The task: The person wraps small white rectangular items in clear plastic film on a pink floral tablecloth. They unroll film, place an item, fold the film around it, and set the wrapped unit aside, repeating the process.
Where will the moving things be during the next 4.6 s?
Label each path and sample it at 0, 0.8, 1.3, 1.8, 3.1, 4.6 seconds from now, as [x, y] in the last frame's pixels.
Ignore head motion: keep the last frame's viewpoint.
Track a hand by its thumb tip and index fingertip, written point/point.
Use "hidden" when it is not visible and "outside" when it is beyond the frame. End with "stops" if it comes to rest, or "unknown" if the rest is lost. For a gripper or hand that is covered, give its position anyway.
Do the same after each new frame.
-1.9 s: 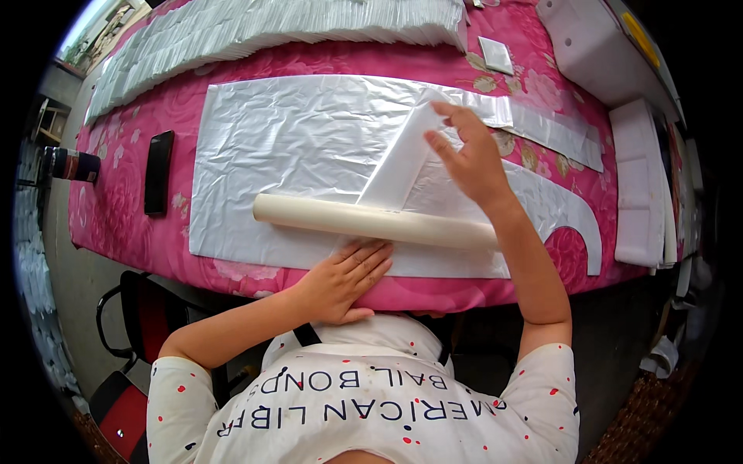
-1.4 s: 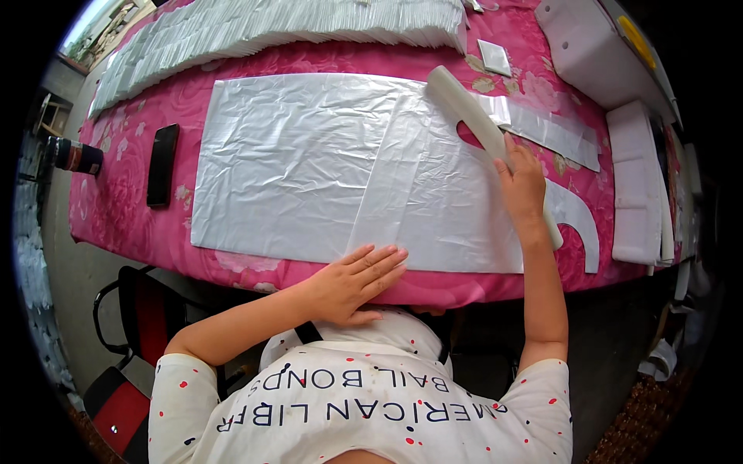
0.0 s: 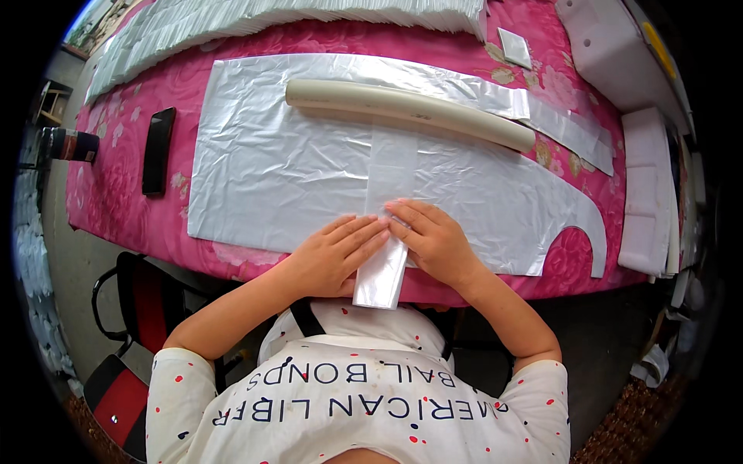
thin white plastic apron: [388, 215] [392, 163] [392, 163] [388, 226] [389, 186] [511, 52]
left hand: [360, 272]/[386, 239] [392, 235]/[387, 182] [373, 198]/[388, 168] [358, 254]/[382, 230] [401, 231]/[376, 159] [319, 276]/[324, 257]
right hand: [404, 240]/[390, 221] [401, 192]/[406, 195] [412, 190]/[399, 160] [407, 236]/[392, 226] [425, 203]/[435, 186] [523, 52]/[535, 51]

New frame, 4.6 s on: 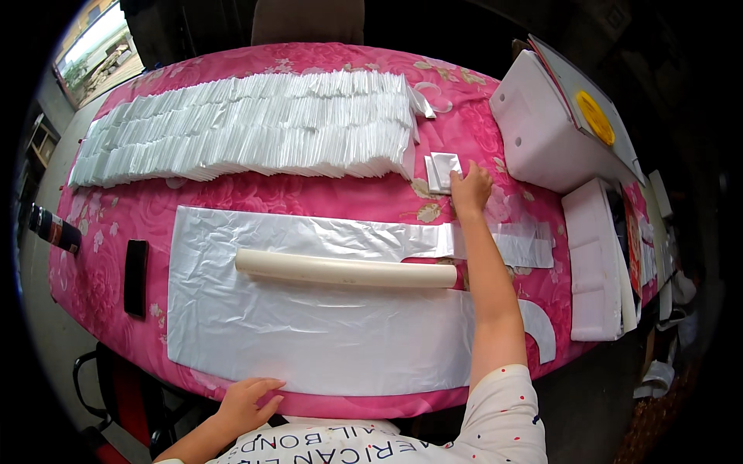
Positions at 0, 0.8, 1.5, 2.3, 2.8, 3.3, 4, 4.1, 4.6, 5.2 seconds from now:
cream plastic pipe: [345, 273] [360, 335] [383, 347] [392, 359] [376, 358] [379, 352] [379, 345] [378, 344] [383, 346] [378, 350]
thin white plastic apron: hidden [388, 312] [394, 313] [359, 339] [318, 347] [326, 352] [299, 312] [296, 310] [303, 319] [308, 304]
left hand: [280, 400]/[282, 386] [371, 384]/[372, 337] [393, 394]/[400, 356] [318, 349]/[322, 347] [285, 368]/[284, 362] [293, 366]/[283, 362] [218, 320]/[211, 315] [204, 315]/[199, 307] [360, 350]/[366, 317] [363, 348]/[365, 314]
right hand: [457, 169]/[469, 164] [418, 352]/[423, 321] [533, 316]/[539, 311] [368, 428]/[366, 409] [343, 421]/[350, 401] [395, 361]/[395, 358] [367, 427]/[389, 416] [363, 425]/[382, 417] [370, 425]/[381, 418] [386, 258]/[377, 273]

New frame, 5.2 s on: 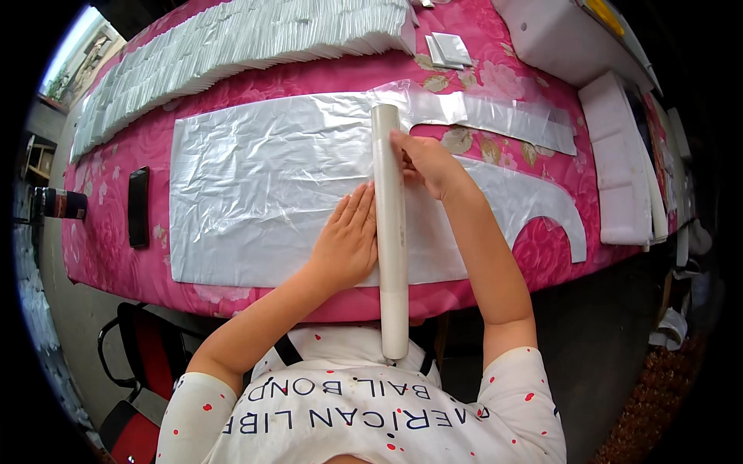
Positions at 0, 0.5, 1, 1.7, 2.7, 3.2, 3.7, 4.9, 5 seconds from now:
cream plastic pipe: [391, 230] [391, 230] [391, 230] [398, 233] [220, 229] [195, 229] [256, 234] [335, 274] [297, 325]
thin white plastic apron: [313, 191] [320, 181] [296, 184] [278, 194] [211, 207] [185, 203] [257, 192] [414, 189] [453, 182]
left hand: [377, 234]/[376, 195] [375, 237]/[376, 194] [382, 237]/[382, 195] [350, 160]/[352, 135] [162, 295]/[173, 280] [212, 320]/[197, 283] [254, 303]/[260, 286] [266, 353]/[288, 350] [263, 364]/[280, 356]
right hand: [393, 129]/[386, 150] [555, 100]/[543, 85] [217, 124]/[212, 134] [404, 235]/[402, 204] [217, 233]/[207, 210] [173, 207]/[187, 162] [229, 206]/[249, 187] [473, 123]/[473, 124] [508, 122]/[508, 124]

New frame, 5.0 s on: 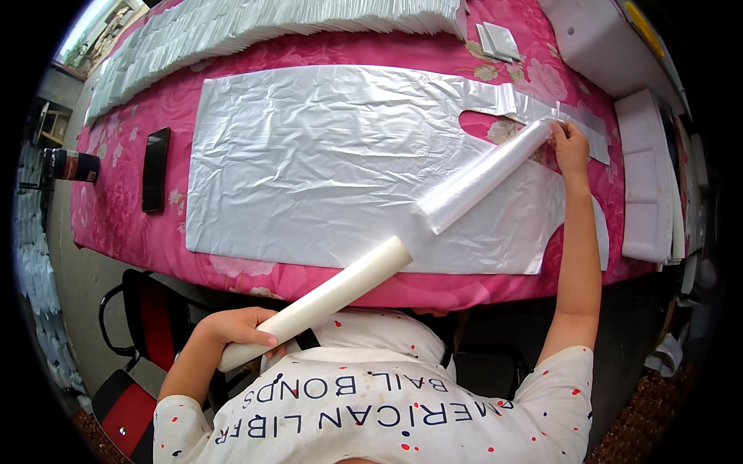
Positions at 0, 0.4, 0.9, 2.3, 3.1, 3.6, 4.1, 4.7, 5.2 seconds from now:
cream plastic pipe: [317, 306] [373, 255] [391, 189] [405, 102] [404, 125] stops
thin white plastic apron: [488, 174] [430, 181] [410, 176] [401, 199] [405, 218] [405, 170] [404, 175] [400, 237] [398, 196]
left hand: [278, 346]/[296, 337] [347, 276]/[357, 237] [382, 309]/[397, 252] [384, 308]/[413, 290] [383, 249]/[393, 203] [405, 253]/[402, 198] [392, 225]/[400, 186] [369, 263]/[398, 237] [380, 206]/[363, 160]
right hand: [547, 121]/[547, 123] [495, 111]/[492, 112] [458, 107]/[469, 87] [436, 117]/[420, 89] [422, 228]/[417, 219] [415, 200]/[422, 202] [420, 206]/[406, 175] [419, 248]/[405, 237] [416, 202]/[417, 214]

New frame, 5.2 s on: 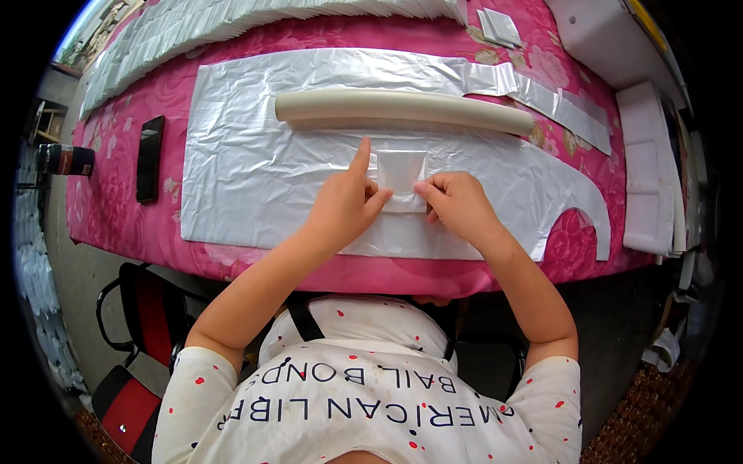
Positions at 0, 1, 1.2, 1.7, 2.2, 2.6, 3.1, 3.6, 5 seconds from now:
cream plastic pipe: [406, 107] [406, 107] [406, 107] [406, 107] [406, 107] [406, 107] [406, 107] [411, 188] [444, 201]
thin white plastic apron: [402, 181] [408, 177] [406, 177] [361, 230] [317, 283] [508, 33] [514, 33] stops
thin white plastic apron: hidden hidden hidden hidden hidden hidden hidden [429, 158] [342, 174]
left hand: [383, 192]/[366, 145] [429, 236]/[411, 157] [427, 234]/[410, 155] [302, 288]/[312, 284] [315, 293]/[315, 280] [324, 274]/[325, 251] [323, 263]/[327, 237] [422, 242]/[425, 184] [244, 182]/[247, 180]
right hand: [419, 188]/[421, 200] [416, 193]/[427, 206] [431, 205]/[444, 194] [310, 228]/[315, 181] [333, 273]/[326, 265] [518, 39]/[513, 41] [469, 78]/[473, 59] [458, 218]/[457, 182] [435, 288]/[461, 268]

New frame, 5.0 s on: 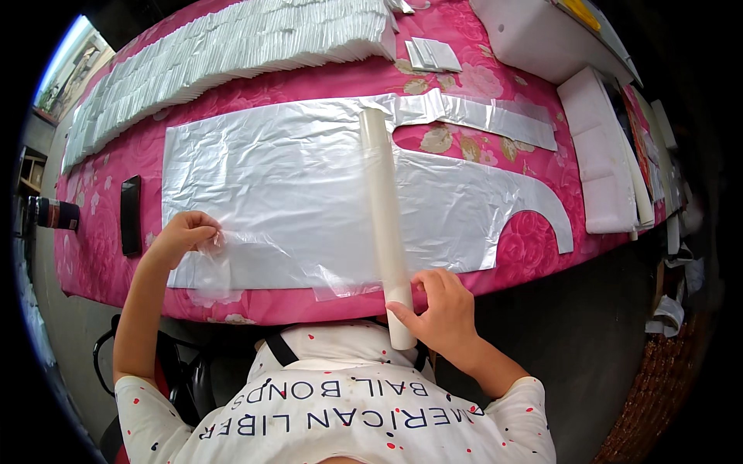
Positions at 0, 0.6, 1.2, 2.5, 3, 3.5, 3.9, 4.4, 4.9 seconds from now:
cream plastic pipe: [387, 227] [388, 229] [378, 230] [390, 230] [373, 219] [219, 226] [202, 227] [261, 219] [291, 282]
thin white plastic apron: [302, 215] [297, 202] [299, 186] [268, 196] [273, 197] [214, 204] [194, 203] [259, 177] [308, 238]
left hand: [215, 230]/[218, 229] [366, 234]/[369, 194] [362, 236]/[363, 197] [343, 179]/[340, 145] [308, 113]/[330, 121] [184, 276]/[186, 257] [209, 314]/[187, 283] [246, 286]/[247, 265] [252, 319]/[293, 333]
right hand: [391, 305]/[414, 285] [384, 311]/[401, 312] [403, 93]/[390, 94] [339, 228]/[335, 189] [361, 254]/[345, 214] [217, 241]/[202, 216] [172, 219]/[177, 171] [217, 197]/[240, 177] [377, 141]/[373, 141]

